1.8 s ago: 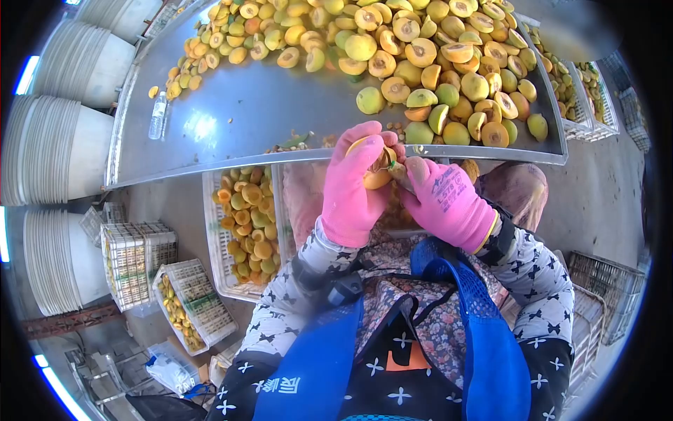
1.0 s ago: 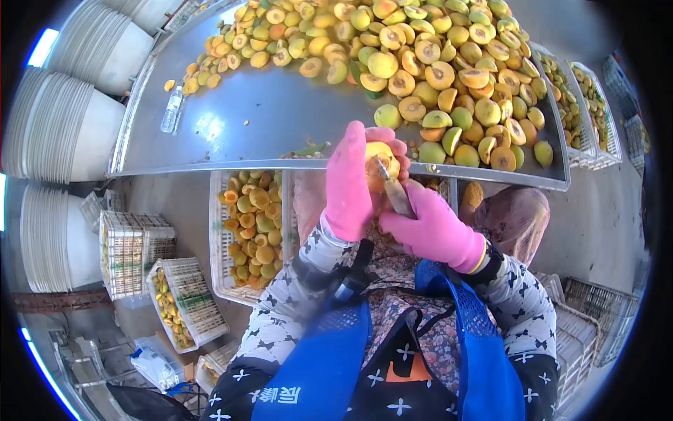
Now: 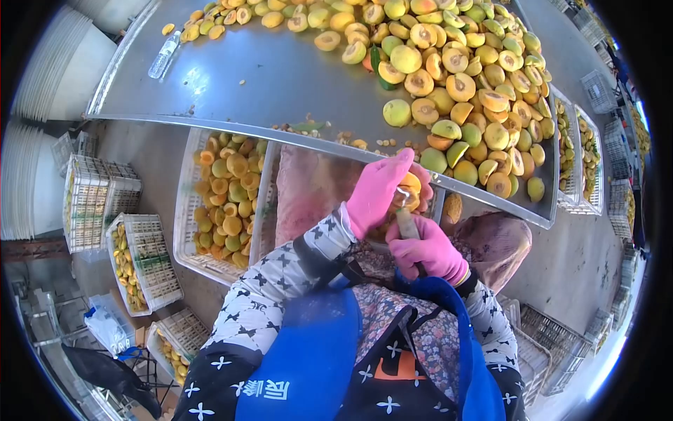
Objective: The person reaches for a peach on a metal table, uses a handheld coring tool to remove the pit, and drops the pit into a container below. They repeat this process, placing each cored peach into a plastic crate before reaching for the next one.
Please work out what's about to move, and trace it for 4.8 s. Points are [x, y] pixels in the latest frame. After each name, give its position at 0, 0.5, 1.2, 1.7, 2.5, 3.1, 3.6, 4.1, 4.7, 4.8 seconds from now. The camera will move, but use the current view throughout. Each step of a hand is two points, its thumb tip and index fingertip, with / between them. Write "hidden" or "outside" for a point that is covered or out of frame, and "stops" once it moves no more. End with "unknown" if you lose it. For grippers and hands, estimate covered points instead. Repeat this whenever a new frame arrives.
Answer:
metal coring tool with handle: [407, 224] [450, 208] [436, 186] [422, 194] [437, 188] [406, 200] [389, 208] [382, 211] [426, 207] [420, 203]
yellow-green peach half: [397, 113] [397, 113] [406, 153] [404, 184] [403, 167] [398, 188] [392, 189] [394, 193] [396, 168] [403, 177]
left hand: [407, 152]/[426, 180] [298, 127]/[287, 111] [400, 121]/[423, 122] [409, 166]/[422, 151] [385, 144]/[410, 127] [405, 166]/[406, 148] [402, 168]/[404, 151] [401, 171]/[407, 167] [372, 146]/[406, 132] [378, 146]/[412, 135]
right hand: [394, 250]/[395, 247] [444, 223]/[454, 213] [427, 197]/[437, 177] [428, 211]/[436, 190] [428, 198]/[439, 182] [402, 217]/[415, 203] [383, 225]/[396, 210] [372, 228]/[387, 213] [417, 216]/[430, 204] [414, 214]/[427, 206]

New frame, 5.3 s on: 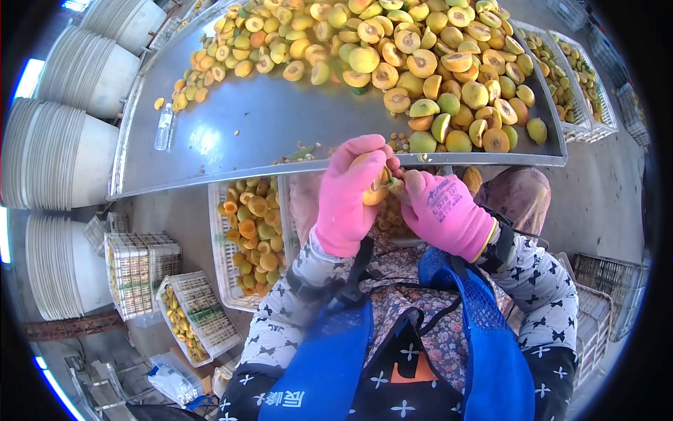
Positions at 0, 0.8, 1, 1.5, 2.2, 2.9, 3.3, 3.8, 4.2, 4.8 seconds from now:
metal coring tool with handle: [399, 189] [383, 209] [379, 210] [382, 205] [399, 220] [457, 207] [466, 189] [435, 180] [407, 174] [435, 137]
yellow-green peach half: [373, 179] [366, 190] [372, 181] [372, 172] [385, 191] hidden hidden hidden hidden hidden
green-skinned peach half: [422, 143] [422, 143] [422, 143] [422, 143] [422, 143] [425, 138] [377, 136] [360, 131] [377, 153] [392, 170]
yellow peach half: [396, 100] [396, 100] [396, 100] [396, 100] [396, 100] [396, 100] [383, 99] [372, 105] stops
left hand: [373, 158]/[379, 140] [376, 174]/[382, 161] [363, 153]/[377, 142] [355, 136]/[379, 155] [383, 147]/[404, 182] [434, 145]/[402, 117] [389, 139]/[362, 111] [345, 128]/[361, 108] [349, 131]/[374, 123] [381, 167]/[396, 132]
right hand: [408, 205]/[411, 186] [381, 229]/[388, 210] [369, 234]/[380, 218] [374, 231]/[378, 224] [397, 251]/[399, 251] [460, 222]/[465, 216] [465, 206]/[467, 187] [426, 197]/[431, 170] [405, 187]/[412, 162] [417, 156]/[421, 136]

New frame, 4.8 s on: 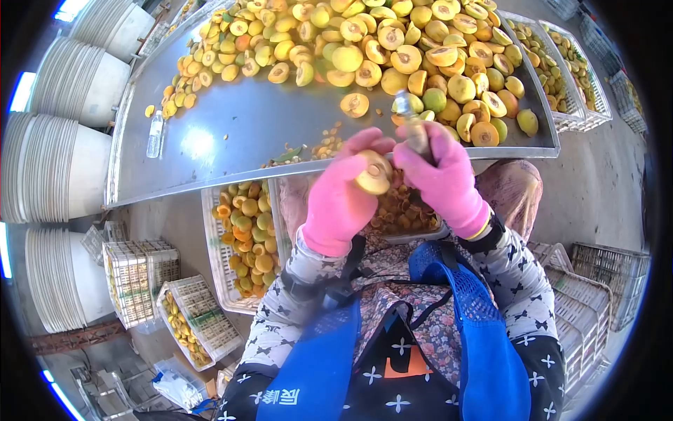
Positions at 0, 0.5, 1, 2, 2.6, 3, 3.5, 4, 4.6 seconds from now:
metal coring tool with handle: [416, 136] [402, 155] [394, 186] [374, 203] [371, 209] [378, 209] [369, 215] [364, 210] [373, 228]
green-skinned peach half: [372, 173] [369, 176] [342, 172] [355, 181] [355, 190] [363, 177] [353, 185] [351, 178] hidden
left hand: [361, 170]/[377, 132] [368, 172]/[375, 132] [326, 158]/[335, 133] [352, 157]/[357, 137] [356, 165]/[363, 159] [333, 134]/[374, 156] [316, 148]/[360, 164] [310, 143]/[353, 156] [300, 201]/[310, 205]
right hand: [398, 156]/[403, 135] [382, 175]/[386, 159] [390, 203]/[398, 183] [367, 222]/[374, 202] [372, 232]/[371, 204] [373, 241]/[373, 238] [365, 247]/[367, 244] [358, 239]/[362, 235] [367, 252]/[371, 251]

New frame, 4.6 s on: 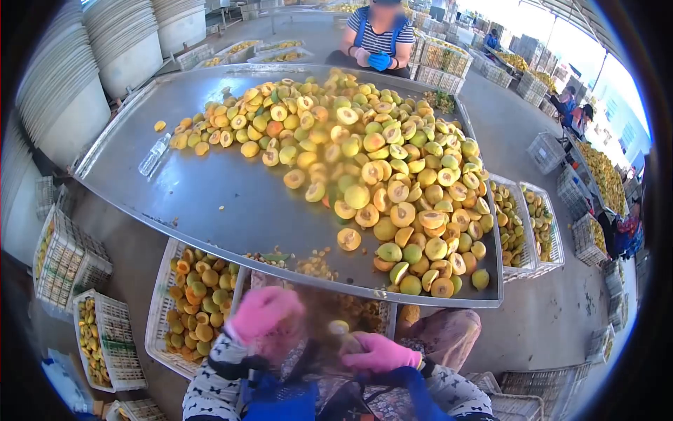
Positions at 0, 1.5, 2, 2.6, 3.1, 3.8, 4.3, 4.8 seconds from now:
metal coring tool with handle: [350, 343] [385, 295] [384, 326] [370, 327] [364, 338] [364, 335] [354, 322] [351, 334]
yellow peach half: [349, 239] [363, 295] [339, 311] [335, 312] [332, 312] [329, 313] [344, 312] [345, 318]
left hand: [291, 306]/[297, 311] [358, 298]/[374, 277] [346, 297]/[355, 285] [349, 319]/[351, 314] [357, 328]/[358, 319] [321, 289]/[340, 294] [335, 294]/[351, 291] [342, 290]/[354, 295]
right hand: [343, 359]/[342, 359] [367, 303]/[373, 293] [369, 337]/[365, 332] [364, 335]/[375, 331] [364, 347]/[372, 341] [358, 345]/[363, 334] [347, 334]/[358, 323] [340, 352]/[343, 348]

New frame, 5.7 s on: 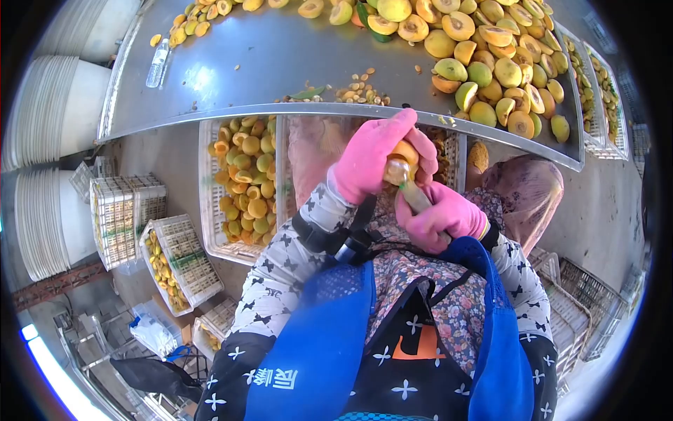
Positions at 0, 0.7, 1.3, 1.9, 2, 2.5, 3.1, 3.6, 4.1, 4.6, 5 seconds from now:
metal coring tool with handle: [414, 197] [473, 174] [493, 134] [443, 147] [439, 152] [435, 175] [421, 183] [439, 182] [500, 162] [429, 158] [431, 145]
orange peach half: [446, 84] [446, 84] [438, 94] [425, 121] [428, 128] [429, 131] [407, 140] hidden hidden hidden hidden
yellow-green peach half: [467, 96] [467, 96] [467, 96] [467, 96] [467, 96] [467, 96] [467, 96] [467, 96] [466, 93] [430, 122] [409, 126]
left hand: [405, 113]/[427, 158] [457, 78]/[432, 63] [440, 97]/[437, 79] [412, 91]/[435, 94] [420, 92]/[436, 102] [415, 77]/[440, 110] [395, 91]/[423, 120] [283, 111]/[279, 96] [472, 95]/[465, 77] [418, 101]/[432, 98] [406, 108]/[418, 90]
right hand: [413, 230]/[409, 229] [472, 192]/[467, 178] [486, 150]/[481, 130] [432, 163]/[447, 147] [431, 164]/[445, 149] [418, 209]/[419, 204] [411, 215]/[412, 212] [439, 196]/[449, 182] [490, 172]/[495, 162] [424, 164]/[436, 148] [425, 162]/[438, 141]

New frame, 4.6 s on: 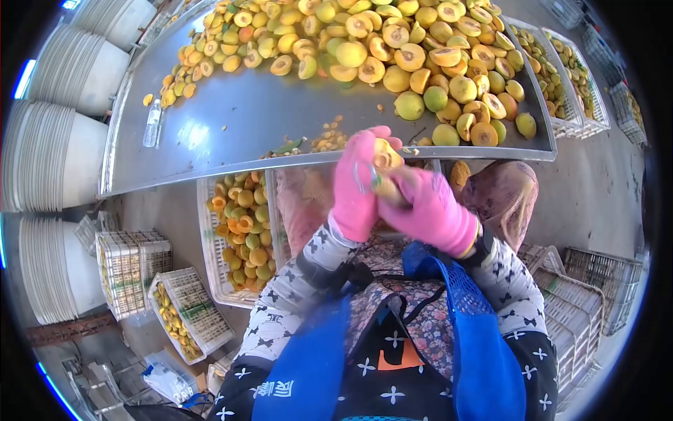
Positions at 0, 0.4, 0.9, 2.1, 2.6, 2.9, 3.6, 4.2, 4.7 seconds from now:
metal coring tool with handle: [386, 188] [390, 177] [377, 187] [372, 212] [377, 223] [383, 219] [443, 186] [402, 176] [393, 199]
yellow-green peach half: [385, 157] [361, 166] [357, 162] [356, 184] [355, 190] hidden hidden hidden hidden
yellow-green peach half: [409, 105] [409, 105] [409, 105] [409, 105] [409, 105] [409, 105] [413, 103] [369, 166] [370, 177]
left hand: [370, 142]/[384, 135] [355, 152]/[366, 134] [355, 144]/[362, 135] [333, 148]/[366, 166] [337, 145]/[368, 168] [319, 161]/[331, 166] [425, 118]/[409, 84] [348, 137]/[380, 138] [360, 147]/[381, 147]
right hand: [382, 194]/[392, 179] [387, 192]/[395, 172] [368, 209]/[380, 192] [365, 237]/[370, 239] [372, 250]/[376, 249] [386, 228]/[391, 219] [436, 199]/[444, 180] [396, 191]/[407, 167] [387, 218]/[396, 203]

